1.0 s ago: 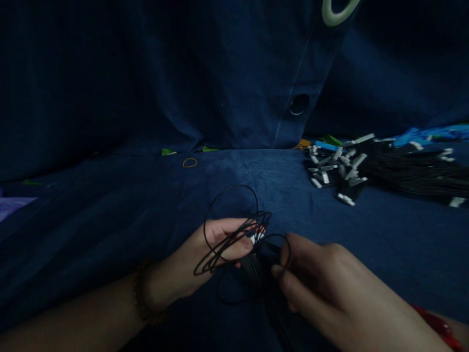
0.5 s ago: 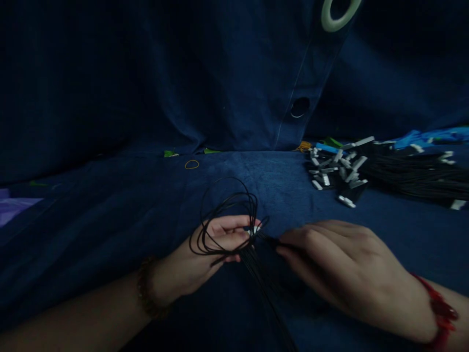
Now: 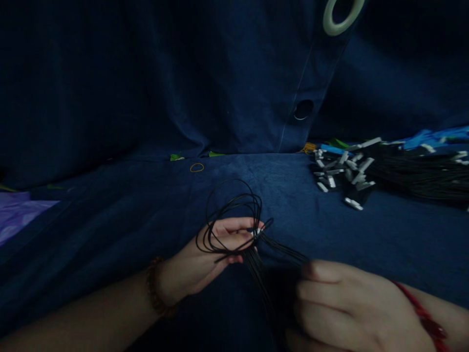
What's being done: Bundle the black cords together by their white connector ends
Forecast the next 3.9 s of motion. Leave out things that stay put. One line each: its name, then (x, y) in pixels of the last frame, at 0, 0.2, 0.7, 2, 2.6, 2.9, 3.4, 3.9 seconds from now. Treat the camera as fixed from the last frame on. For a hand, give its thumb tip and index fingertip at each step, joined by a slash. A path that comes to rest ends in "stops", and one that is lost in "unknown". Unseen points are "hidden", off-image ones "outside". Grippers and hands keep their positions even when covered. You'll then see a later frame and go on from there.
bunch of black cords with white connectors: (253, 242) (254, 241) (255, 244) (257, 252) (257, 251) (258, 250) (254, 251) (254, 244)
left hand: (259, 237)/(264, 224) (260, 237)/(265, 226) (261, 239)/(266, 225) (267, 255)/(270, 227) (261, 249)/(267, 227) (262, 251)/(267, 230) (261, 244)/(265, 227) (259, 242)/(264, 226)
right hand: (309, 347)/(295, 342) (296, 315)/(297, 325) (275, 290)/(268, 303) (276, 280)/(277, 308) (277, 273)/(280, 296) (279, 278)/(279, 297) (358, 252)/(356, 275) unknown

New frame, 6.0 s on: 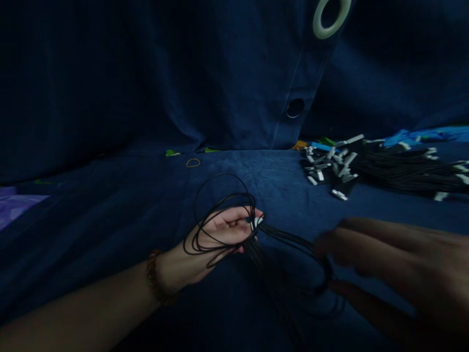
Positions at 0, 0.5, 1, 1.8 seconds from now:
left hand: (256, 227)/(259, 214) (257, 237)/(264, 218) (258, 236)/(263, 217) (255, 226)/(259, 212)

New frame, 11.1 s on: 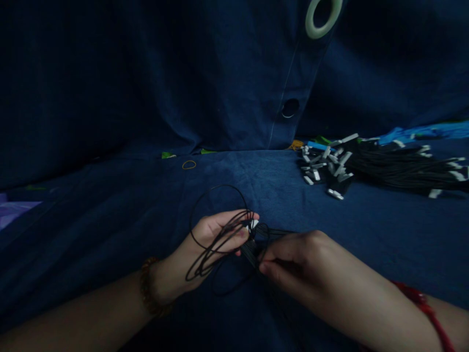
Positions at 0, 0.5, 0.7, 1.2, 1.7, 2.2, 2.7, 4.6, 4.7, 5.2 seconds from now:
bunch of black cords with white connectors: (248, 236) (246, 231) (245, 233) (245, 232) (246, 235) (248, 235) (248, 235) (252, 240) (249, 232) (243, 227)
left hand: (254, 232)/(258, 216) (249, 231)/(252, 215) (249, 229)/(253, 214) (248, 230)/(253, 215) (250, 236)/(256, 217) (248, 235)/(250, 213) (251, 235)/(255, 213) (256, 232)/(259, 219) (252, 228)/(256, 216) (245, 226)/(247, 212)
right hand: (268, 263)/(270, 288) (329, 222)/(319, 242) (377, 144)/(359, 158) (272, 256)/(286, 284) (276, 257)/(293, 287) (274, 251)/(292, 279) (280, 251)/(297, 279) (264, 244)/(263, 255) (265, 244)/(262, 253) (282, 256)/(276, 269)

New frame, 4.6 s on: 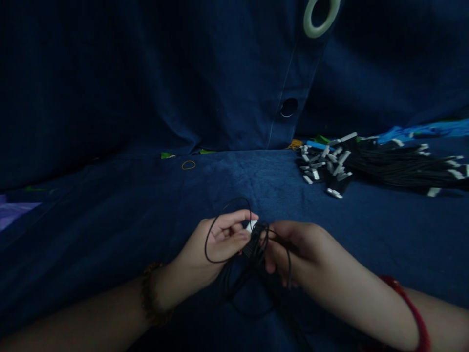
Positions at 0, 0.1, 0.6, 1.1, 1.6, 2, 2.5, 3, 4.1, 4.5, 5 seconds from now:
bunch of black cords with white connectors: (251, 240) (247, 232) (242, 226) stops
left hand: (254, 231)/(258, 219) (251, 227)/(255, 216) (243, 226)/(246, 212) stops
right hand: (263, 244)/(262, 255) (264, 244)/(260, 253) (280, 256)/(274, 269) (291, 267)/(290, 286) (293, 263)/(302, 287) (290, 251)/(299, 285) (278, 247)/(274, 262) (291, 259)/(289, 276) (291, 257)/(297, 275) (291, 259)/(300, 278) (291, 256)/(301, 279)

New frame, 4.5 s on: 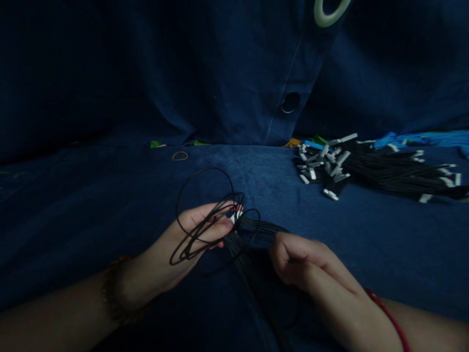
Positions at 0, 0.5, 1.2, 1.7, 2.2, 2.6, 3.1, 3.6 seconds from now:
right hand: (286, 264)/(296, 287) (286, 260)/(297, 288) (287, 259)/(299, 288) (285, 253)/(296, 288) (272, 255)/(270, 267) (286, 261)/(280, 274) (281, 265)/(280, 279) (279, 269)/(279, 282)

